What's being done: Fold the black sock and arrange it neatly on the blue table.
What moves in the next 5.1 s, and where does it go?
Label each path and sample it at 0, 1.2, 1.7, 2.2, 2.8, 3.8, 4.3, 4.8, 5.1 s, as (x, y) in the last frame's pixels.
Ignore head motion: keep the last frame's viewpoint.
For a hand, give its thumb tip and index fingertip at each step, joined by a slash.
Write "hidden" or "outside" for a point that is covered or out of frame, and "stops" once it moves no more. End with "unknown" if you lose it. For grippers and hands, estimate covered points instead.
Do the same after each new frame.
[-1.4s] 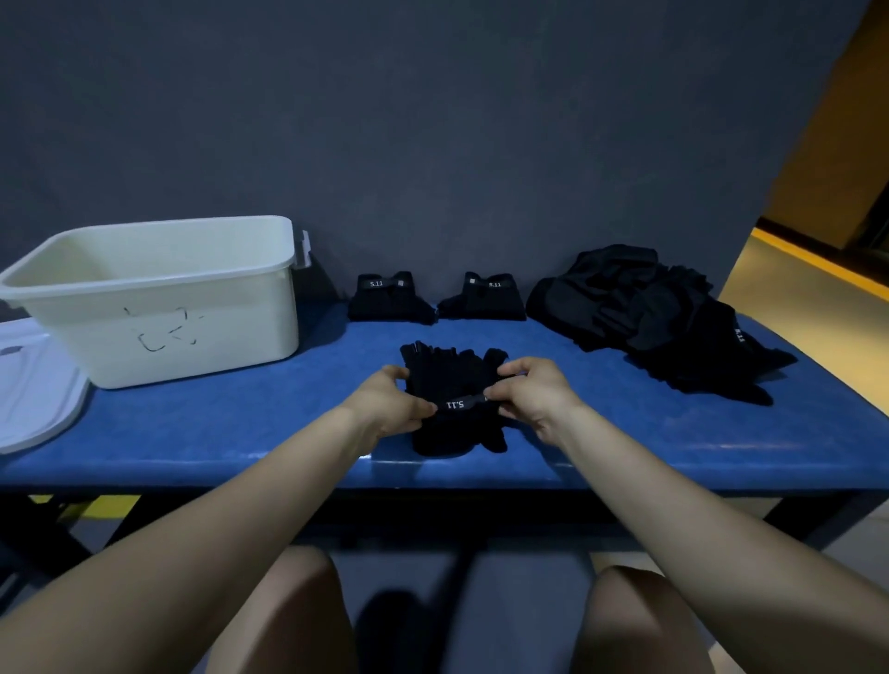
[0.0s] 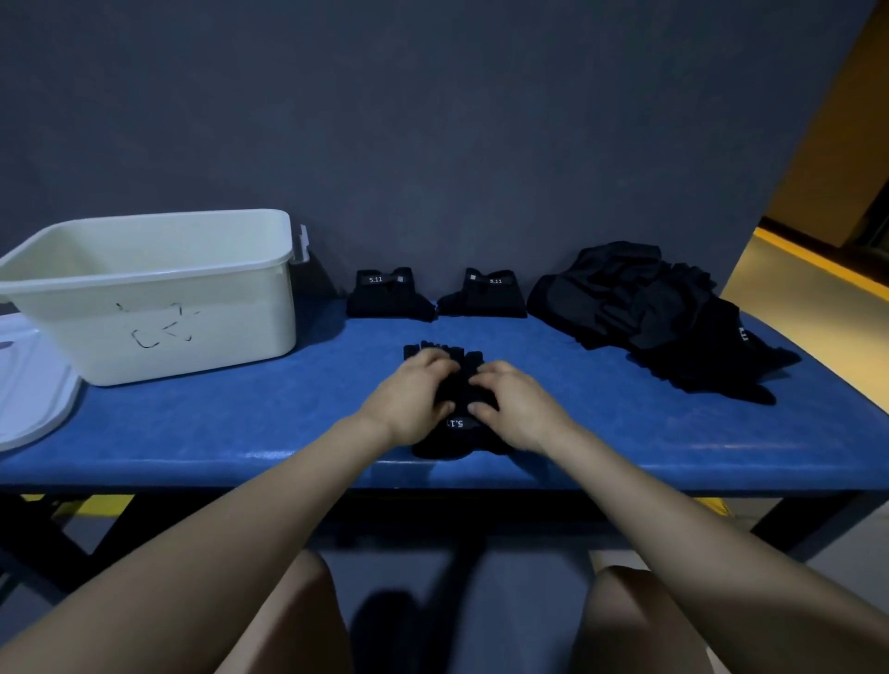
black fingerless glove pair: (453, 403) (460, 404) (457, 398) (467, 383) (466, 392) (463, 387) (463, 346) (422, 287) (400, 268)
left hand: (453, 397)/(456, 360) (457, 391)/(460, 364) (444, 427)/(459, 412) (438, 378)/(426, 389) (433, 384)/(457, 366) (431, 390)/(453, 366) (435, 336)/(444, 328) (394, 263)/(404, 258) (379, 250)/(381, 242)
right hand: (468, 401)/(468, 373) (471, 445)/(455, 397) (486, 456)/(463, 393) (482, 363)/(497, 377) (483, 377)/(476, 366) (491, 401)/(473, 371) (494, 344)/(491, 332) (449, 277)/(447, 262) (433, 276)/(422, 246)

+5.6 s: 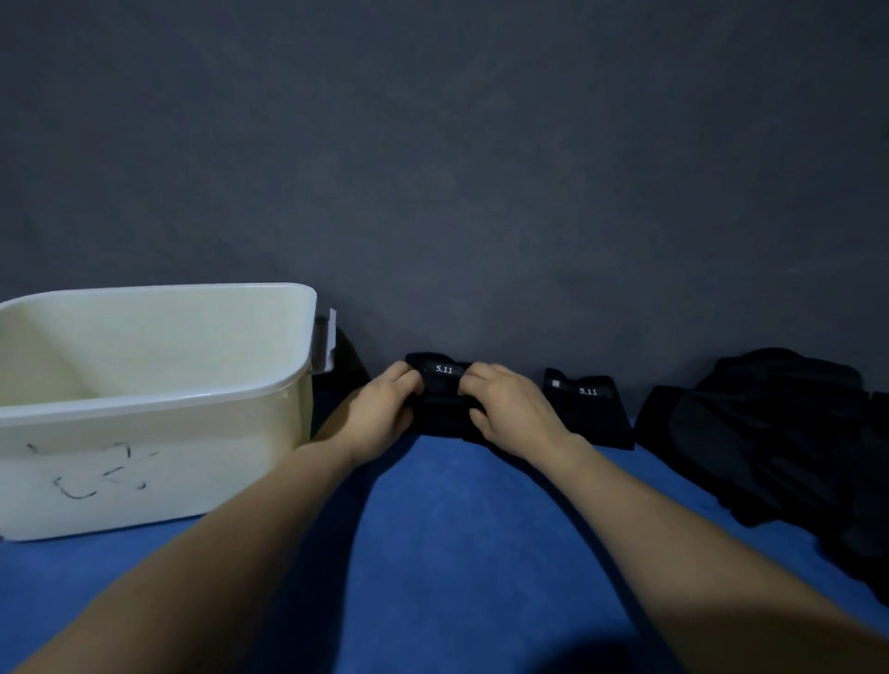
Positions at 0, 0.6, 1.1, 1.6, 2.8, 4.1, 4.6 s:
black fingerless glove: hidden hidden hidden hidden (870, 489) (622, 640) (639, 647)
left hand: (406, 405)/(419, 393) (399, 397)/(414, 392) (408, 383)/(431, 357) (514, 397)/(528, 368) (760, 408)/(747, 446) (555, 550)/(541, 529) (577, 612)/(579, 573)
right hand: (476, 406)/(463, 392) (483, 402)/(452, 398) (486, 384)/(455, 367) (591, 410)/(571, 380) (880, 470)/(884, 457) (647, 521)/(700, 567) outside/(687, 600)

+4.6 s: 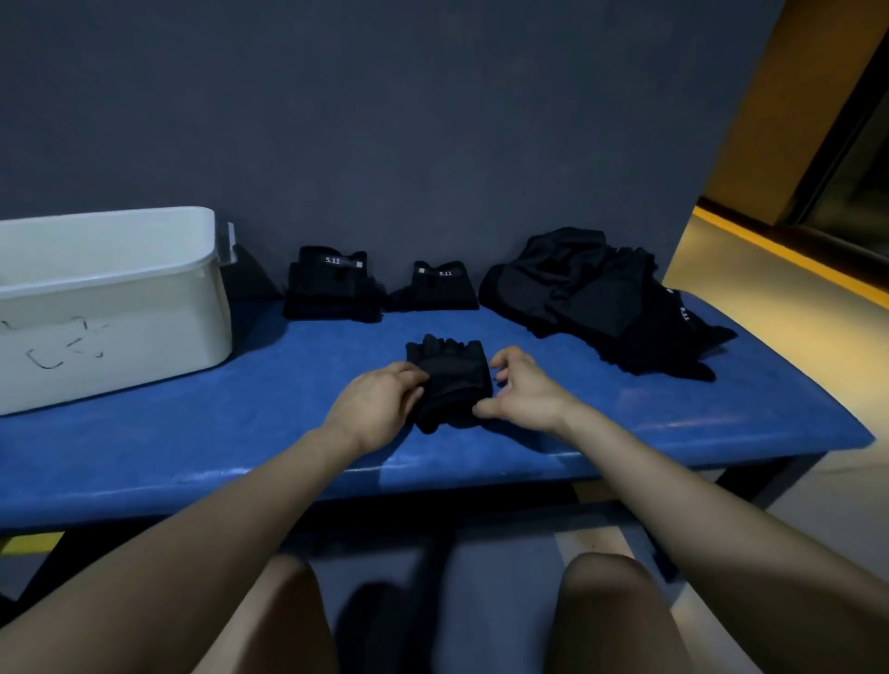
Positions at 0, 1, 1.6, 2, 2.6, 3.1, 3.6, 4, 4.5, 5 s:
black fingerless glove: hidden hidden hidden (619, 303) (610, 295) (551, 284) (484, 279) (498, 304) (453, 323) (453, 361)
left hand: (422, 383)/(428, 370) (437, 406)/(432, 368) (516, 335)/(513, 315) (595, 320)/(594, 282) (602, 299)/(595, 274) (539, 240)/(549, 251) (461, 266)/(485, 271) (460, 296)/(444, 300) (417, 327)/(437, 324) (427, 364)/(426, 356)
right hand: (472, 409)/(488, 369) (460, 391)/(449, 363) (553, 330)/(545, 315) (643, 295)/(660, 271) (627, 269)/(631, 265) (551, 246)/(522, 242) (511, 264)/(500, 286) (496, 275)/(505, 261) (474, 312)/(470, 321) (480, 352)/(476, 348)

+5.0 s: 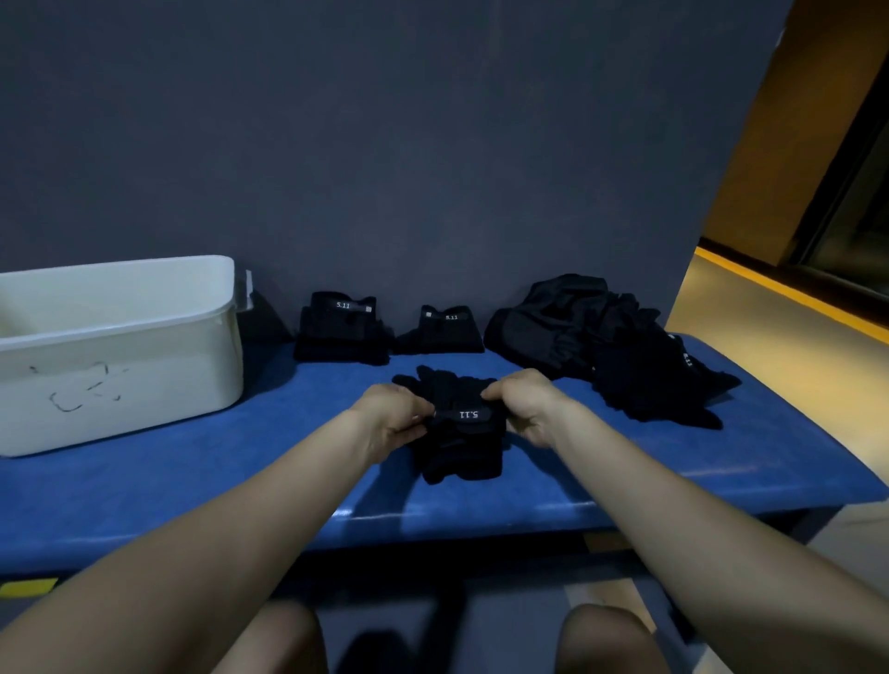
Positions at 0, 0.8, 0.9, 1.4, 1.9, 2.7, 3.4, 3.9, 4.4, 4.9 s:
black fingerless glove: (458, 460) (458, 460) (458, 460) (457, 465) (456, 467) (451, 429) (463, 416) (464, 422) (462, 421) (454, 421)
left hand: (432, 410)/(431, 402) (439, 437)/(419, 426) (442, 441)/(419, 433) (444, 465)/(451, 430) (421, 446)/(442, 424) (435, 473)/(438, 424) (437, 396)/(419, 406) (436, 406)/(445, 392) (428, 403)/(431, 393) (434, 405)/(412, 412)
right hand: (484, 398)/(480, 392) (483, 431)/(490, 413) (479, 435)/(490, 414) (481, 457)/(468, 431) (493, 439)/(471, 428) (481, 430)/(475, 429) (475, 394)/(509, 405) (480, 407)/(478, 395) (481, 395)/(485, 400) (472, 406)/(498, 401)

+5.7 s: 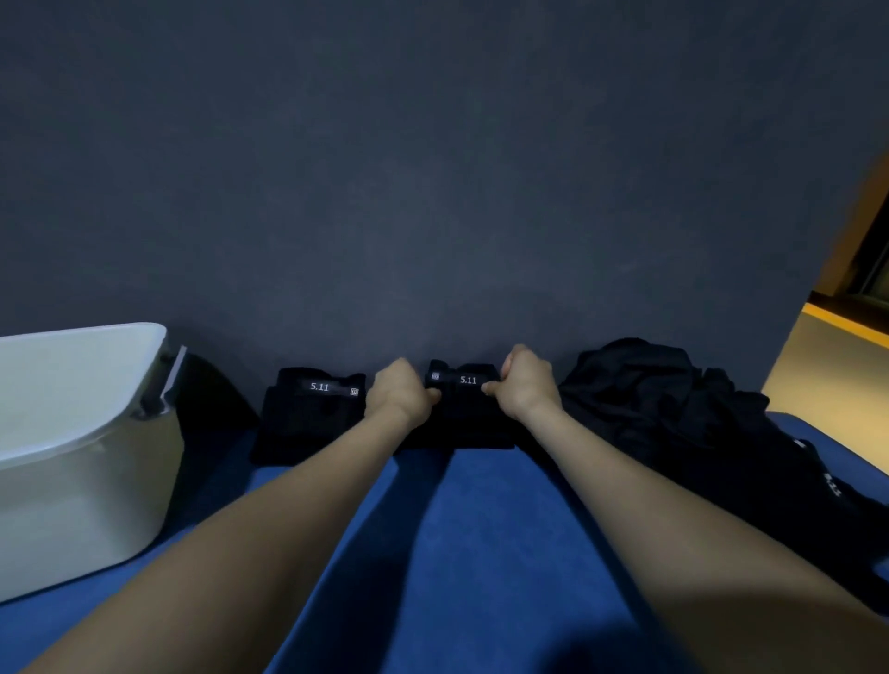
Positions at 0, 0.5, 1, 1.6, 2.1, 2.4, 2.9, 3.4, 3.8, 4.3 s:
black fingerless glove: (464, 400) (455, 421) (460, 411) (462, 412) (466, 406) (467, 407) (469, 440) (464, 432) (473, 425) (455, 427)
left hand: (436, 392)/(415, 387) (426, 406)/(445, 396) (442, 392)/(448, 376) (431, 399)/(447, 381) (448, 436)/(461, 395) (436, 424)/(455, 404) (453, 440)/(462, 407) (447, 432)/(454, 396) (456, 401)/(467, 376) (594, 437)/(597, 402)
right hand: (487, 382)/(503, 371) (478, 405)/(479, 395) (477, 388)/(478, 373) (491, 400)/(477, 396) (489, 421)/(481, 398) (486, 429)/(479, 398) (489, 443)/(488, 439) (493, 450)/(488, 430) (484, 434)/(484, 398) (667, 459)/(664, 420)

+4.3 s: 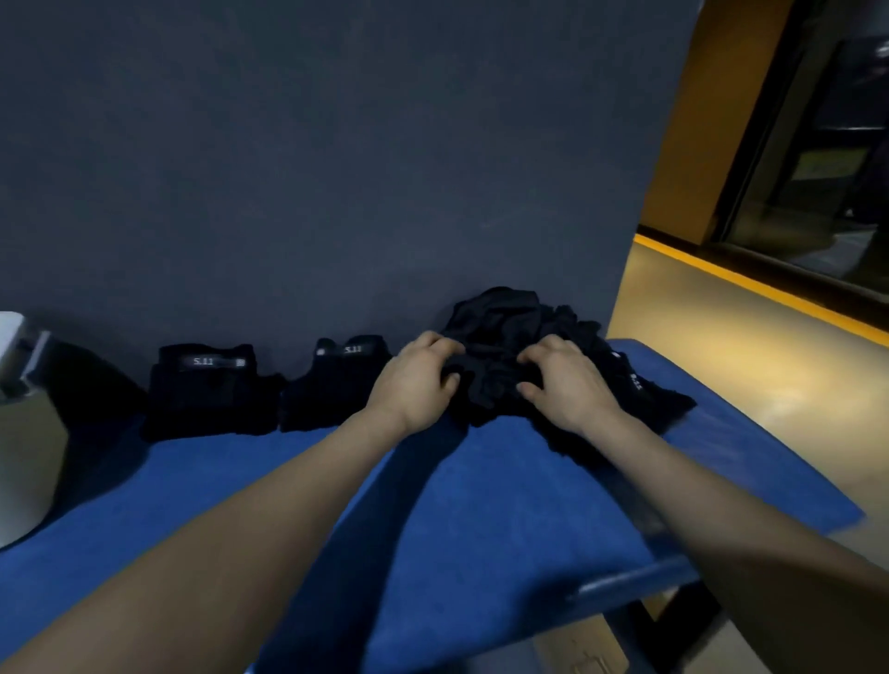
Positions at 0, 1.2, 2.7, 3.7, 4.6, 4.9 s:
black fingerless glove: (489, 378) (496, 444) (367, 564) (392, 519) stops
black fingerless glove: hidden hidden (614, 440) (600, 434) (627, 409) (608, 447)
left hand: (458, 369)/(462, 341) (447, 374)/(467, 395) (367, 517)/(364, 478) (555, 459)/(550, 432) (582, 416)/(570, 353) (556, 387)/(556, 389)
right hand: (517, 379)/(517, 349) (477, 428)/(478, 382) (380, 537)/(384, 498) (603, 441)/(607, 454) (648, 370)/(637, 373) (619, 346)/(612, 344)

